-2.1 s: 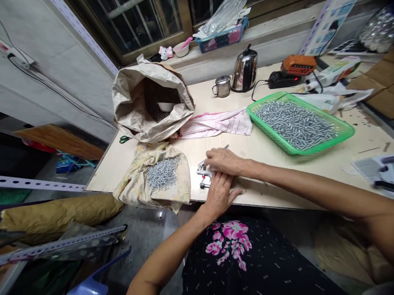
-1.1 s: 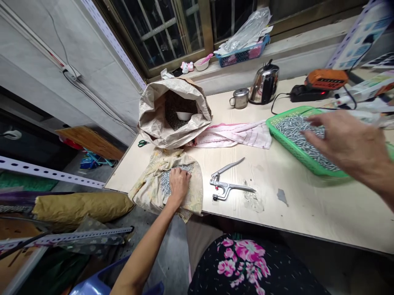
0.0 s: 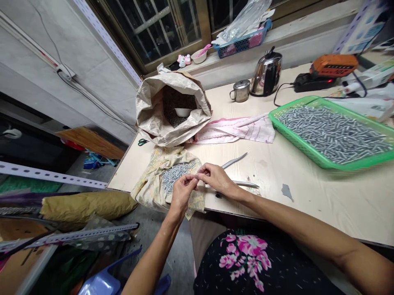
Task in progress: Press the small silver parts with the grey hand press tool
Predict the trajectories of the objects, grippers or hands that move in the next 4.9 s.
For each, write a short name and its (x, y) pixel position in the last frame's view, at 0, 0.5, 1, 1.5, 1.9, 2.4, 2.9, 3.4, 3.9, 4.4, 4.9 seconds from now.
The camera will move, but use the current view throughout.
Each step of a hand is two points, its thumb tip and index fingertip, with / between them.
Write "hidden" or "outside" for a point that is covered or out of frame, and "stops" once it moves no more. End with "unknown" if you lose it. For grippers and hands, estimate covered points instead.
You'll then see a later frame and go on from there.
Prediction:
grey hand press tool: (229, 176) (229, 176) (229, 176) (229, 176) (224, 181) (227, 182) (228, 181) (227, 182) (227, 181) (229, 182) (239, 176)
small silver part: (197, 176) (190, 185) (192, 192) (187, 187) (191, 189) (218, 186) (220, 188) (219, 190) (219, 190) (218, 191) hidden
left hand: (201, 178)/(198, 178) (194, 187)/(191, 187) (198, 198)/(194, 194) (188, 192)/(185, 187) (194, 189)/(192, 188) (220, 185)/(217, 189) (220, 187)/(218, 190) (221, 189)/(215, 196) (222, 189)/(215, 196) (220, 189)/(215, 196) (244, 186)/(245, 166)
right hand: (195, 175)/(198, 176) (190, 185)/(191, 182) (193, 193)/(193, 192) (192, 188)/(190, 186) (228, 182)/(229, 183) (245, 183)/(245, 188) (247, 183)/(247, 189) (244, 183)/(244, 189) (247, 190)/(235, 161) (247, 185)/(244, 172) (250, 189)/(246, 169)

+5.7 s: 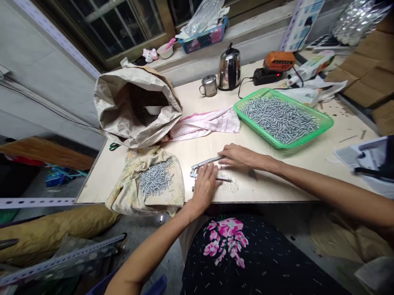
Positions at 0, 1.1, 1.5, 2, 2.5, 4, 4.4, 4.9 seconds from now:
grey hand press tool: (204, 168) (200, 175) (204, 173) (203, 175) stops
small silver part: hidden hidden hidden (189, 178) (192, 182) (195, 185) (196, 188) (196, 189)
left hand: (220, 181)/(219, 167) (168, 193)/(172, 189) (182, 182)/(182, 182) (188, 180)/(190, 178) (190, 182)/(190, 185) (199, 185)/(194, 189) (200, 187)/(193, 193) (201, 188)/(194, 192)
right hand: (220, 166)/(220, 160) (213, 135)/(209, 137) (220, 169)/(225, 168) (218, 177)/(219, 179) (218, 176)/(220, 181) (220, 173)/(220, 179) (213, 183)/(214, 174) (214, 182)/(205, 158)

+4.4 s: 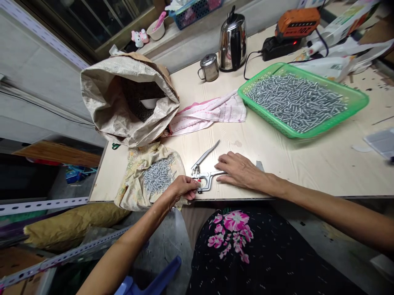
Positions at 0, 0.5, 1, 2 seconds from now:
grey hand press tool: (206, 174) (206, 174) (206, 175) (216, 163)
left hand: (204, 185)/(197, 190) (204, 185)/(197, 189) (205, 184)/(198, 189) (220, 167)/(218, 162)
right hand: (217, 179)/(218, 169) (219, 178)/(207, 153) (218, 177)/(209, 160) (224, 165)/(226, 160)

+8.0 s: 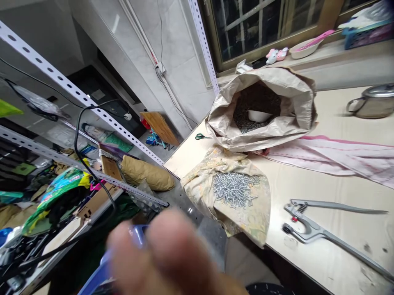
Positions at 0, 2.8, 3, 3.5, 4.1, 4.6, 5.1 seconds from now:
grey hand press tool: (315, 228) (315, 228) (315, 228) (315, 228) (315, 228) (319, 220) (317, 221)
small silver part: hidden hidden hidden hidden (261, 190) (299, 218) (297, 224)

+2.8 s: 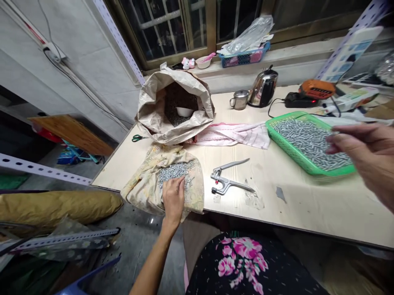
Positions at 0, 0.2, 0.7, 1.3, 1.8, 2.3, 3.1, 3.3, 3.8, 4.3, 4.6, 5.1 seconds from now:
grey hand press tool: (225, 181) (225, 181) (225, 181) (225, 181) (225, 178) (225, 179) (222, 182) (223, 180) (236, 177) (234, 177) (226, 178) (223, 181)
small silver part: hidden hidden hidden (189, 172) (216, 182) (216, 187) (216, 190) (216, 189) hidden hidden hidden hidden
white cigarette: hidden (287, 145) (252, 181) hidden hidden hidden hidden hidden hidden hidden hidden hidden
left hand: (183, 182)/(185, 178) (188, 179)/(189, 179) (193, 174)/(194, 177) (194, 173)/(191, 174) (218, 182)/(213, 186) (221, 186)/(212, 192) (222, 188)/(213, 194) (220, 184)/(214, 185) (240, 187)/(247, 163) (243, 176)/(238, 180) (248, 194)/(246, 177) (240, 215)/(240, 211)

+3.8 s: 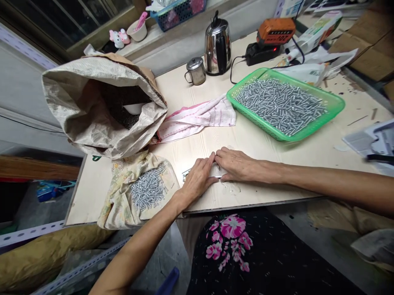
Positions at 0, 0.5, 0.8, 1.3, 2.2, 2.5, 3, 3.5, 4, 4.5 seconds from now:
grey hand press tool: (209, 170) (208, 171) (199, 175) (198, 179) (197, 183) (198, 184) (200, 181) (198, 184) (202, 182) (195, 186)
left hand: (216, 179)/(216, 153) (216, 167)/(213, 171) (224, 185)/(219, 168) (217, 216)/(217, 211) (185, 191)/(186, 191) (191, 192)/(190, 194) (193, 191)/(191, 195) (194, 192)/(190, 196) stops
right hand: (222, 177)/(217, 165) (216, 166)/(221, 169) (217, 167)/(216, 157) (192, 195)/(196, 196) (210, 184)/(213, 183) (213, 181)/(215, 187) (212, 180)/(214, 185) (212, 181)/(213, 185) (212, 183)/(212, 188) (211, 180)/(212, 184)

